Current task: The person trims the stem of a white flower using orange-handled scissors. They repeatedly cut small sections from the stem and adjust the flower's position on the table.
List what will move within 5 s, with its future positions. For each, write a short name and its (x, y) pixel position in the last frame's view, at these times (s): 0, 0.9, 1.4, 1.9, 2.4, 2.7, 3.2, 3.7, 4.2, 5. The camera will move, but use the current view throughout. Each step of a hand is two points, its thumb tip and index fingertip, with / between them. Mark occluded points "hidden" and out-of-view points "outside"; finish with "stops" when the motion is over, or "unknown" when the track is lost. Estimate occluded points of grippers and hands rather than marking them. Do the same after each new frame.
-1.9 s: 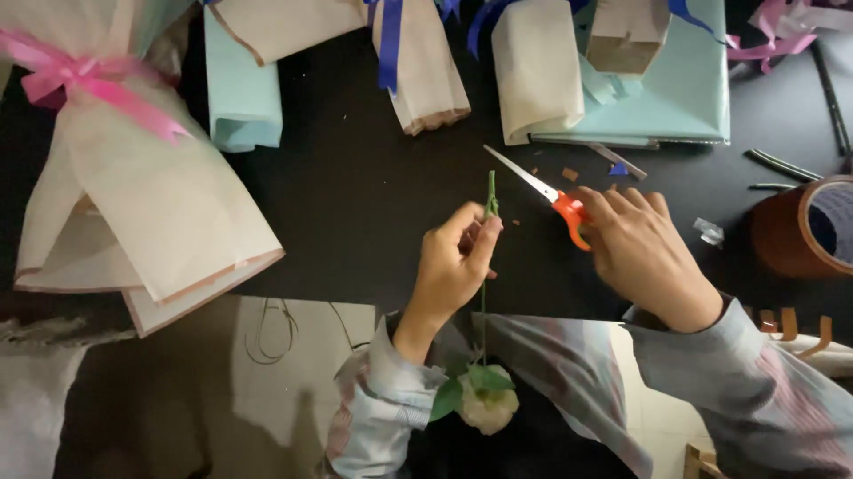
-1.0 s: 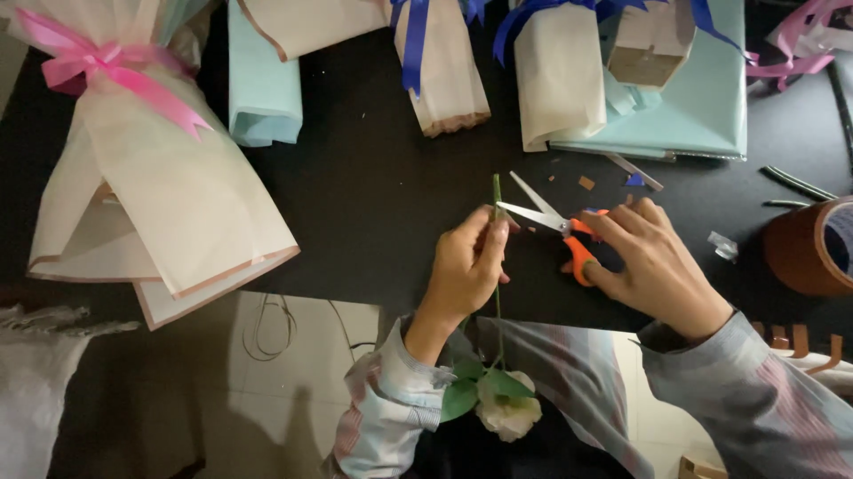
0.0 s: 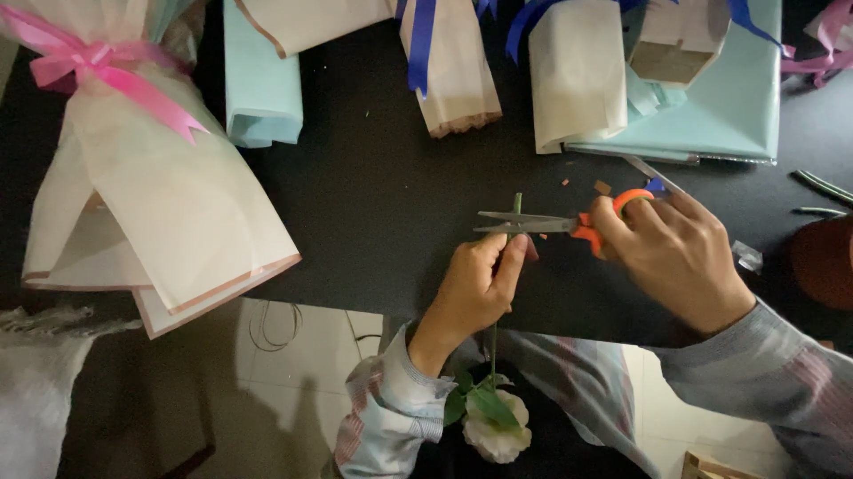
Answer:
orange-handled scissors: (570, 225) (555, 254) (556, 258) (569, 276) (578, 273) (557, 268) (566, 261) (568, 270) (592, 304) (564, 264)
white flower with long leafy stem: (494, 357) (488, 361) (502, 363) (498, 364) (498, 365) (498, 364) (495, 362) (501, 360) (492, 359) (488, 373)
left hand: (524, 245)/(532, 261) (515, 248)/(529, 278) (513, 250)/(515, 273) (522, 272)/(513, 292) (529, 275)/(510, 295) (516, 263)/(512, 289) (523, 263)/(533, 283) (512, 262)/(523, 257) (526, 277)/(532, 282) (524, 271)/(532, 296)
right hand: (603, 212)/(603, 203) (584, 277)/(598, 273) (601, 280)/(578, 265) (579, 324)/(608, 306) (604, 330)/(615, 305) (565, 315)/(598, 291) (583, 280)/(602, 263) (582, 283)/(595, 290) (606, 368)/(622, 358) (599, 281)/(595, 250)

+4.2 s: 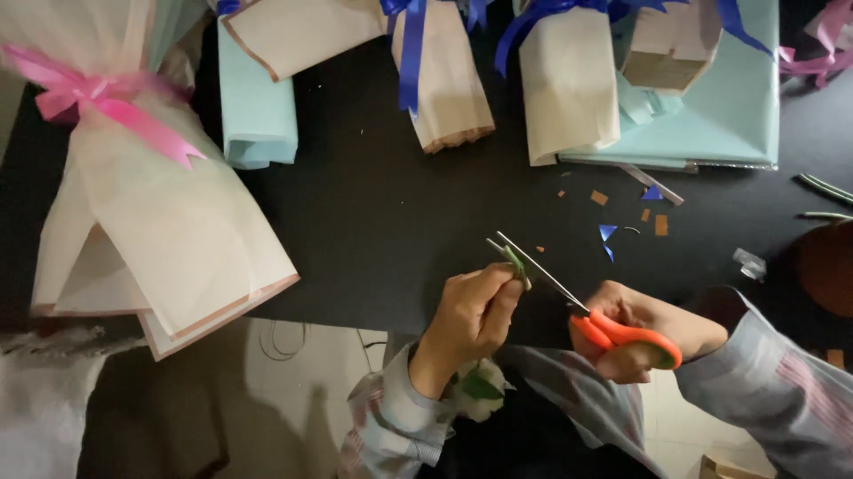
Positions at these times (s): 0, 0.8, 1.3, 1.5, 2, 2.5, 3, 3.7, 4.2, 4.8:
orange-handled scissors: (584, 310) (558, 269) (556, 299) (560, 311) (561, 319) (588, 318) (530, 323) (537, 305) (534, 309) (534, 333)
white flower with long leafy stem: (485, 367) (481, 381) (482, 384) (487, 372) (502, 363) (505, 355) (503, 362) stops
left hand: (517, 285)/(524, 289) (515, 279)/(525, 303) (517, 286)/(522, 309) (517, 283)/(506, 308) (512, 289)/(505, 306) (492, 283)/(508, 304) (491, 287)/(495, 319) (491, 289)/(497, 316) (497, 293)/(504, 311) (490, 296)/(494, 313)
right hand: (597, 375)/(616, 364) (594, 285)/(589, 255) (554, 355)/(581, 345) (554, 374)/(582, 365) (595, 378)/(577, 391) (621, 392)/(581, 377) (507, 379)/(556, 349) (544, 325)/(564, 312) (515, 361)/(558, 332) (596, 368)/(546, 401)

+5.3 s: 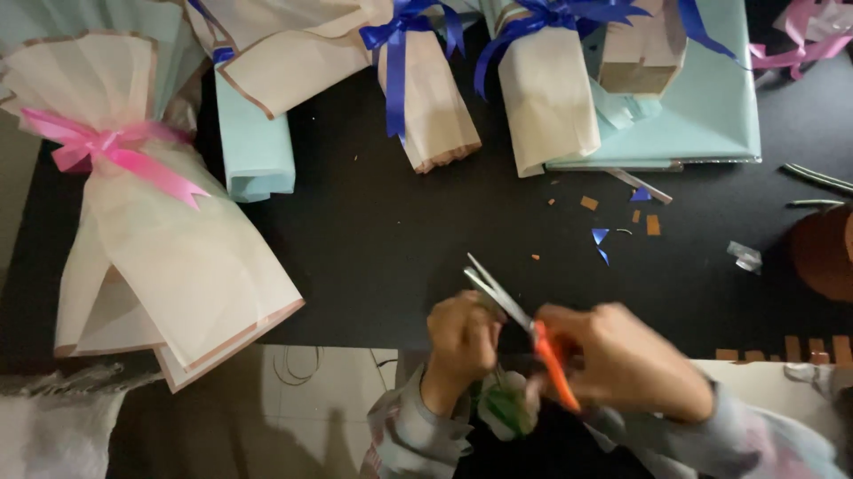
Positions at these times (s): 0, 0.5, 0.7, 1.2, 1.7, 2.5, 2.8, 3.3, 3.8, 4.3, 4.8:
orange-handled scissors: (533, 330) (557, 267) (543, 266) (522, 244) (535, 241) (529, 230) (531, 230) (531, 228) (531, 227) (528, 222) (531, 214)
white flower with long leafy stem: (498, 378) (501, 388) (505, 388) (507, 399) (506, 376) (510, 398) (512, 399) (513, 399) (516, 393) (507, 385) (513, 375)
left hand: (476, 312)/(495, 321) (463, 305)/(493, 323) (460, 300)/(491, 320) (470, 289)/(493, 305) (488, 309)/(500, 314) (507, 329)/(506, 322) (505, 324)/(506, 317) (507, 314)/(501, 314) (501, 305)/(500, 314) (493, 304)/(508, 321) (510, 298)/(505, 329)
right hand: (529, 388)/(559, 357) (597, 303)/(579, 259) (592, 292)/(560, 236) (556, 261)/(560, 249) (581, 262)/(577, 256) (556, 260)/(561, 251) (556, 260)/(560, 248) (549, 257)/(557, 247) (549, 259)/(556, 246) (551, 257)/(555, 241) (520, 282)/(505, 272)

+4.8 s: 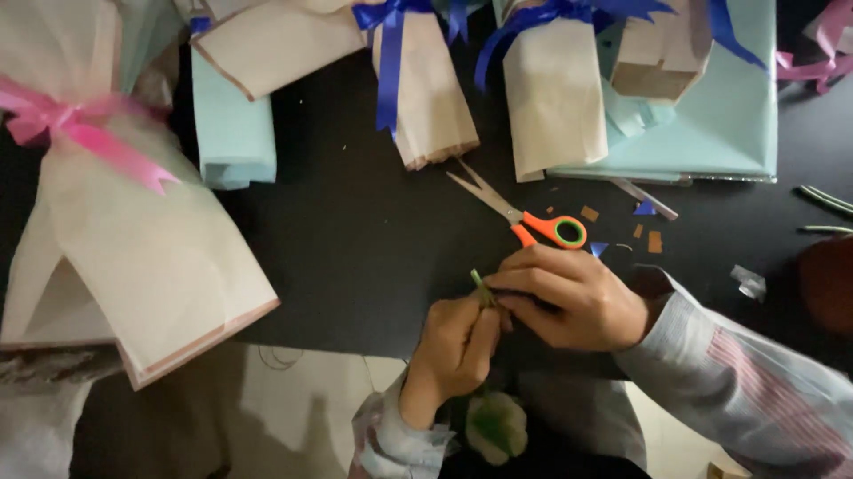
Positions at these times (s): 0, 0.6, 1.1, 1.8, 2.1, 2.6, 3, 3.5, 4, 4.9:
white flower with long leafy stem: (490, 391) (481, 382) (485, 379) (484, 382) (488, 376) (507, 380) (552, 351) (532, 312) (503, 289) (482, 302)
left hand: (493, 309)/(486, 340) (501, 313)/(499, 337) (490, 312)/(506, 341) (493, 332)/(517, 355) (480, 334)/(510, 354) (477, 288)/(510, 289) (568, 207)/(620, 189) (543, 204)/(591, 155) (454, 105)/(500, 135) (513, 166)/(543, 168)
right hand: (505, 294)/(490, 283) (518, 311)/(500, 287) (509, 284)/(492, 284) (511, 309)/(491, 311) (513, 319)/(478, 308) (523, 286)/(506, 274) (543, 288)/(514, 277) (526, 300)/(506, 287) (519, 260)/(524, 241) (547, 256)/(531, 223)

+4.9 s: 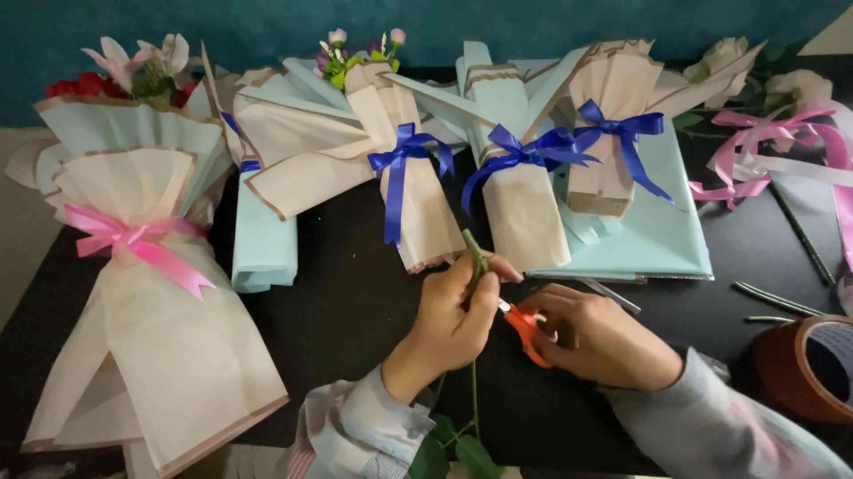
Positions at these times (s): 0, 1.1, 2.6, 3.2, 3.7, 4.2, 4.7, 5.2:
orange-handled scissors: (512, 313) (593, 268) (592, 275) (593, 273) (591, 274) (586, 282) (558, 291) (559, 288)
white flower with long leafy stem: (475, 386) (490, 391) (496, 401) (502, 392) (506, 389) (506, 384) (473, 370) (461, 380)
left hand: (492, 272)/(515, 273) (538, 306)/(542, 310) (554, 307)/(533, 338) (557, 306)/(542, 307) (551, 313)/(544, 320) (551, 301)/(537, 311) (482, 263)/(499, 276) (509, 278)/(522, 296)
right hand: (530, 345)/(514, 317) (545, 305)/(551, 285) (550, 309)/(561, 294) (549, 303)/(559, 288) (544, 306)/(556, 288) (544, 311)/(555, 291) (542, 312)/(552, 279) (572, 299)/(561, 274)

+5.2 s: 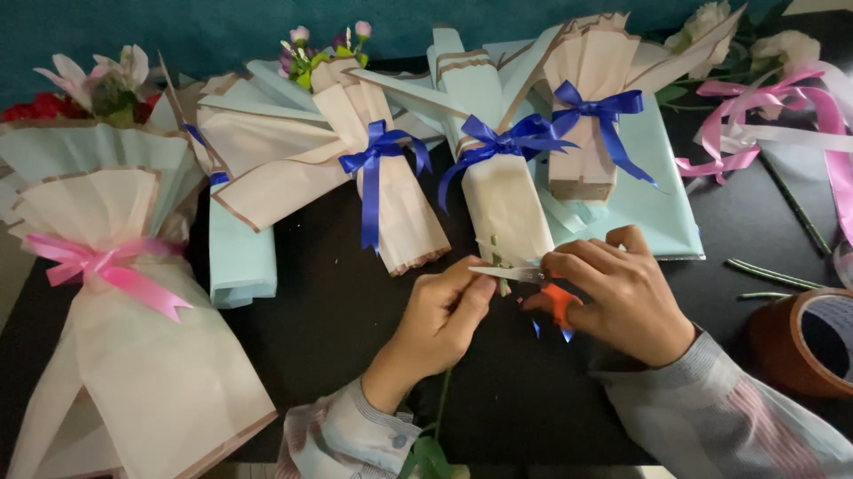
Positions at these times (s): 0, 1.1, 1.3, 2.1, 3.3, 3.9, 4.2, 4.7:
orange-handled scissors: (544, 281) (547, 325) (547, 324) (547, 291) (576, 303) (591, 338) (576, 336) (593, 294)
white flower with long leafy stem: (445, 386) (434, 390) (438, 390) (447, 391) (432, 405) (435, 418) (436, 414) (429, 402)
left hand: (488, 277)/(503, 294) (501, 291)/(515, 315) (503, 287)/(513, 316) (511, 298)/(521, 307) (509, 308)/(510, 313) (513, 322)/(520, 339) (504, 312)/(519, 330) (490, 288)/(508, 304)
right hand: (558, 291)/(543, 267) (537, 384)/(562, 365) (538, 383)/(559, 367) (576, 298)/(565, 277) (636, 321)/(601, 314) (605, 403)/(625, 367) (588, 406)/(601, 370) (566, 344)/(592, 328)

